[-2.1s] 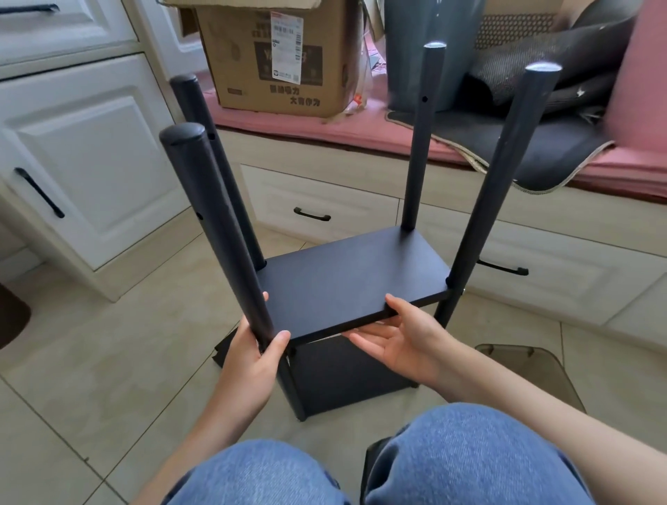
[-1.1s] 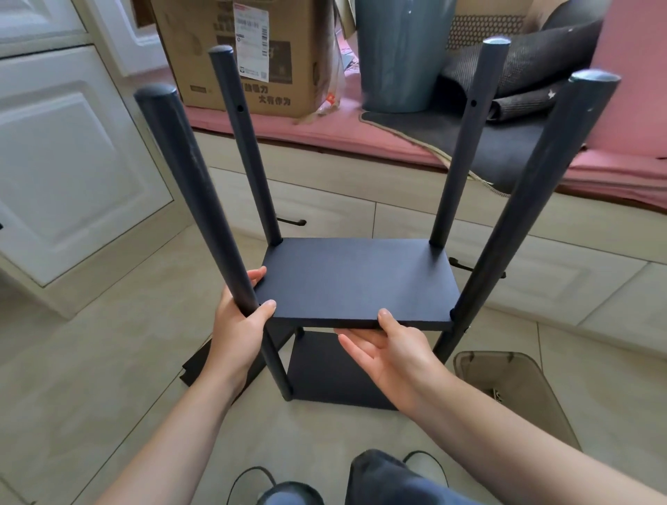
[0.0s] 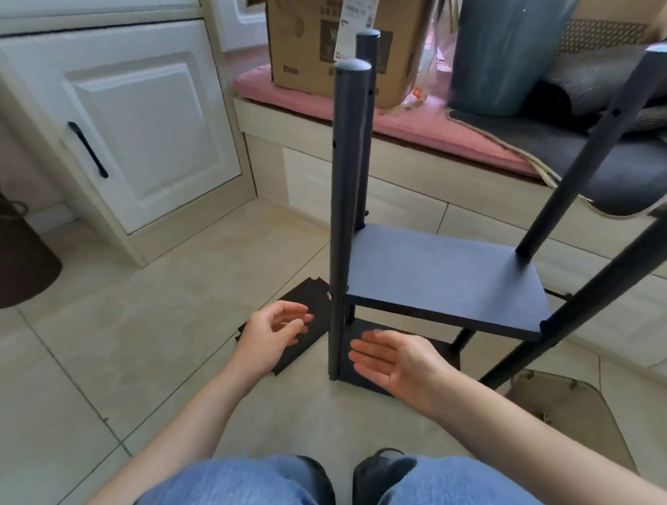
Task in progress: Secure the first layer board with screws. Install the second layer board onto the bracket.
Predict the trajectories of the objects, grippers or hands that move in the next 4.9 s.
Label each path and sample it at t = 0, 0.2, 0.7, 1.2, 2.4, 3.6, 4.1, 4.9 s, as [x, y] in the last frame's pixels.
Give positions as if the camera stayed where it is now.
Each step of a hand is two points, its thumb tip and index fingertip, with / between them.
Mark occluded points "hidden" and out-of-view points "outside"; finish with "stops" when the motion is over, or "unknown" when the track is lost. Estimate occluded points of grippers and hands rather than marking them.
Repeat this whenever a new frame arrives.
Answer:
black notched shelf board: [297, 312] [297, 312] [297, 312] [231, 304] [189, 327] outside outside [559, 3]
left hand: [294, 323]/[306, 313] [262, 350]/[270, 344] [239, 370]/[241, 355] [244, 353]/[235, 334] [205, 357]/[226, 353] [161, 48]/[204, 34] outside outside
right hand: [371, 338]/[359, 340] [332, 344]/[323, 349] [275, 369]/[272, 375] [271, 365]/[276, 368] [260, 348]/[256, 335] [415, 9]/[374, 10] outside outside

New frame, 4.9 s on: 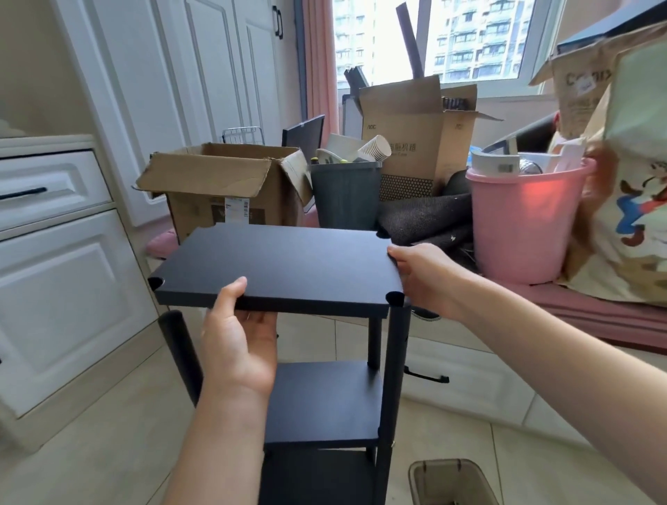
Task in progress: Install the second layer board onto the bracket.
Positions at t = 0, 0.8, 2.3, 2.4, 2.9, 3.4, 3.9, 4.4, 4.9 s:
black notched shelf board: [281, 267] [278, 276] [297, 270] [299, 271] [301, 265] [312, 275] [318, 288] [317, 288] [313, 298]
left hand: [250, 277]/[246, 267] [247, 284]/[248, 269] [271, 281]/[270, 266] [274, 281]/[272, 266] [276, 273]/[271, 260] [295, 293]/[294, 275] [297, 312]/[304, 295] [299, 313]/[302, 296] [297, 323]/[301, 307]
right hand: [388, 251]/[378, 260] [371, 253]/[368, 268] [381, 249]/[385, 261] [383, 249]/[387, 260] [386, 249]/[385, 258] [385, 244]/[395, 259] [381, 249]/[387, 262] [384, 246]/[390, 262] [381, 261]/[386, 280]

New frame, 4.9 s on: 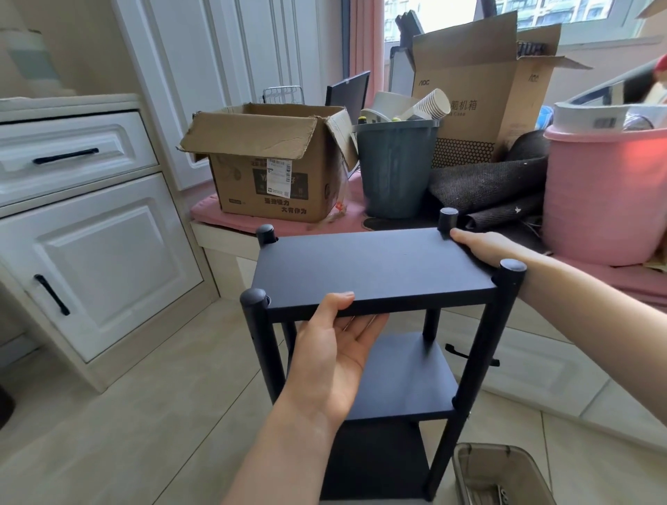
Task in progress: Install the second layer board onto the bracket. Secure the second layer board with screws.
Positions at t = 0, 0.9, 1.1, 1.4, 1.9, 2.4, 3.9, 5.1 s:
black four-post shelf rack: [386, 377] [386, 384] [373, 390] [321, 401] [381, 475] [386, 490] [496, 447] [420, 412]
black notched shelf board: [370, 269] [368, 281] [347, 282] [325, 281] [357, 290] [357, 291] [416, 310] [393, 298]
left hand: [359, 295]/[361, 278] [349, 306]/[354, 295] [317, 288]/[325, 287] [374, 305]/[380, 307] [383, 327]/[392, 340] [434, 395]/[411, 327] [474, 354]/[448, 317] [486, 350]/[458, 321]
right hand: [445, 230]/[449, 253] [453, 243]/[450, 263] [446, 256]/[437, 269] [434, 268]/[418, 287] [446, 295]/[439, 299] [450, 293]/[445, 304] outside [474, 432]/[483, 440]

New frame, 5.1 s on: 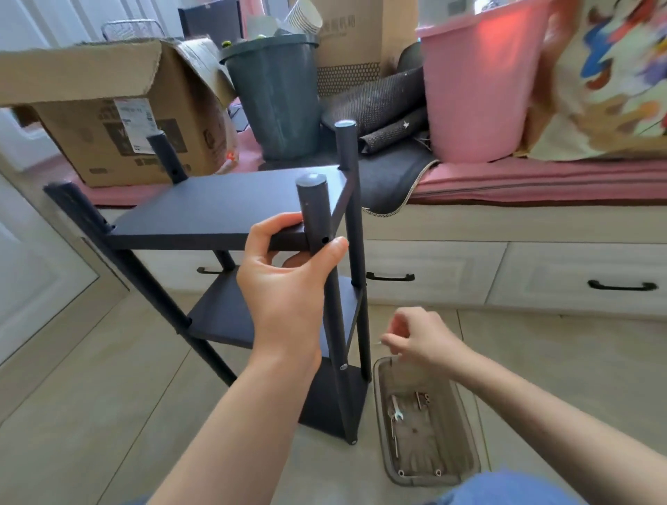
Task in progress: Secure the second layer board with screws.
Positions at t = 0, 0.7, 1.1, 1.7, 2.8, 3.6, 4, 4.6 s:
black four-post shelf rack: [250, 312] [214, 311] [225, 316] stops
black notched shelf board: [229, 206] [186, 204] [198, 206] [207, 208] [210, 212] stops
left hand: [346, 240]/[311, 216] [295, 237]/[296, 202] [289, 236]/[240, 232] [299, 218]/[299, 217] [294, 217]/[293, 213] [293, 218]/[292, 218] stops
right hand: [379, 335]/[388, 340] [335, 257]/[353, 262] [334, 270]/[350, 269] [321, 262]/[323, 254] [332, 252]/[333, 251] [332, 254]/[331, 253] [338, 250]/[334, 246] [339, 254]/[337, 250]

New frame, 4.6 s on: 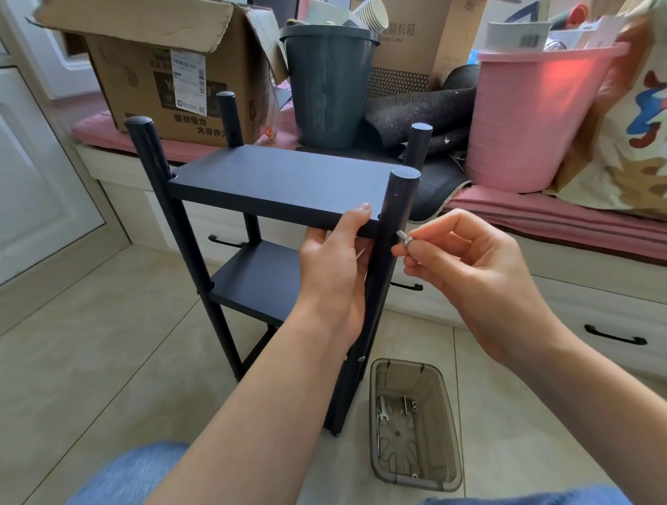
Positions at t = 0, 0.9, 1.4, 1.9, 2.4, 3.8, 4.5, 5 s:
right hand: [410, 248]/[412, 244] [404, 240]/[404, 242] [403, 237]/[403, 244] [401, 238]/[402, 248] [399, 234]/[402, 252] [401, 231]/[394, 268] [402, 230]/[385, 267] [402, 229]/[385, 265]

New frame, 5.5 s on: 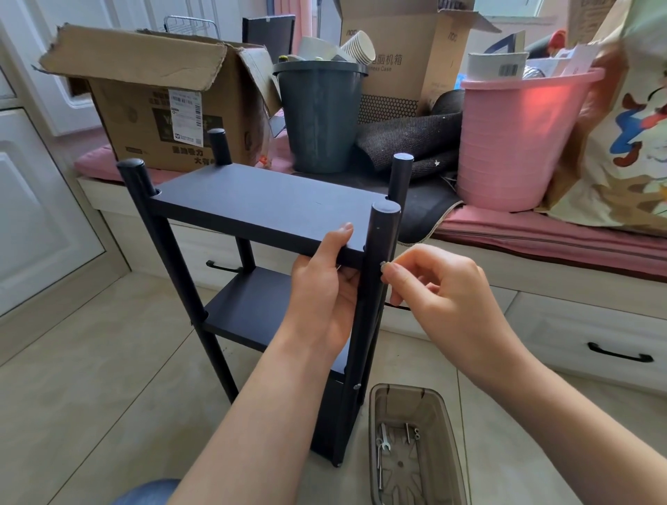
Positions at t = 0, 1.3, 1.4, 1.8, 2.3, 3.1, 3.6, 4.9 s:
black notched shelf board: [270, 206] [279, 209] [279, 208] [277, 211] [277, 210] [282, 210] [283, 212] [274, 211]
left hand: [353, 228]/[362, 230] [301, 213]/[305, 205] [302, 212]/[306, 203] [302, 214]/[309, 205] [303, 213]/[310, 206] [303, 217]/[308, 208] [306, 217]/[311, 208] [354, 230]/[367, 251]
right hand: [383, 265]/[385, 287] [385, 268]/[364, 233] [387, 270]/[364, 240] [379, 269]/[367, 239] [388, 267]/[375, 235] stops

